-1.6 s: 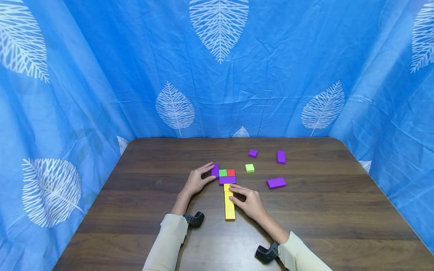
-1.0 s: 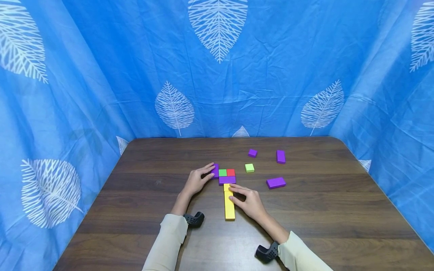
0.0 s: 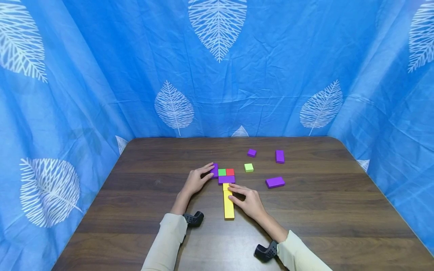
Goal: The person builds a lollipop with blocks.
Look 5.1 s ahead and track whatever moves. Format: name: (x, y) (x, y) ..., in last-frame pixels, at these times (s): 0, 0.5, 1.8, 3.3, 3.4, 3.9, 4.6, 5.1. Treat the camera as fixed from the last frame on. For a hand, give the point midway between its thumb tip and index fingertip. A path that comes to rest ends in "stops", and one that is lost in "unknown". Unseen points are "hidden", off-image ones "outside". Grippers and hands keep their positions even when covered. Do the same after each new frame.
light green square block: (249, 167) (249, 167) (249, 167) (245, 167) (241, 162) (229, 158) (222, 164) (222, 166)
right hand: (229, 194) (229, 194) (247, 161) (247, 167) (243, 163) (232, 158) (224, 164) (223, 165)

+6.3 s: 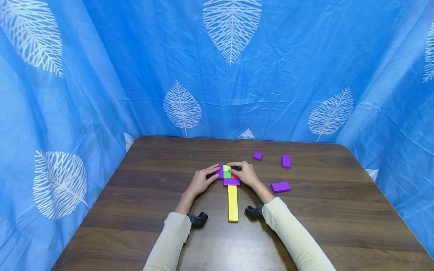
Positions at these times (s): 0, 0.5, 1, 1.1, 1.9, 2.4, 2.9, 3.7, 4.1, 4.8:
small purple square block: (258, 156) (258, 156) (258, 156) (258, 156) (258, 156) (256, 158) (238, 165) (235, 168) stops
right hand: (229, 167) (229, 167) (235, 163) (238, 160) (258, 154) (259, 156) (241, 165) stops

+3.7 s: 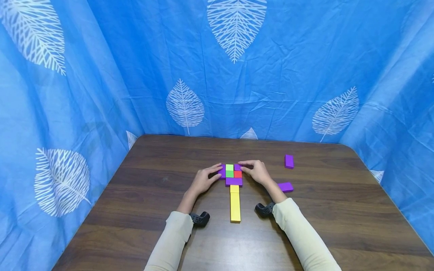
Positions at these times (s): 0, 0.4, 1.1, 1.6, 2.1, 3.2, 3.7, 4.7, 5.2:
right hand: (241, 166) (241, 166) (242, 167) (242, 169) (242, 169) (242, 169) (242, 170) (257, 177) (282, 180)

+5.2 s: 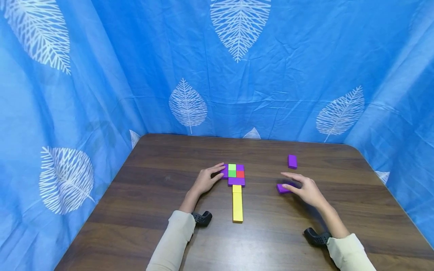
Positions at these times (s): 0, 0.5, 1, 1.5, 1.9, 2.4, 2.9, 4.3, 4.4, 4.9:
purple rectangular block: (284, 188) (286, 187) (286, 189) (274, 192) (261, 180) (249, 159) (241, 153) (235, 162) stops
right hand: (285, 180) (290, 187) (291, 190) (279, 192) (266, 181) (254, 161) (244, 154) (239, 161) stops

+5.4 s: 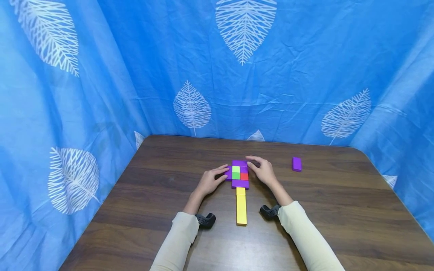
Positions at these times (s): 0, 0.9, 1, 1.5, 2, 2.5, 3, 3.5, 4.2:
purple rectangular block: (297, 164) (297, 164) (297, 164) (297, 164) (297, 165) (282, 168) (261, 174) (259, 175) (253, 174)
right hand: (248, 160) (295, 151) (297, 153) (299, 162) (298, 164) (282, 168) (260, 174) (259, 176) (255, 175)

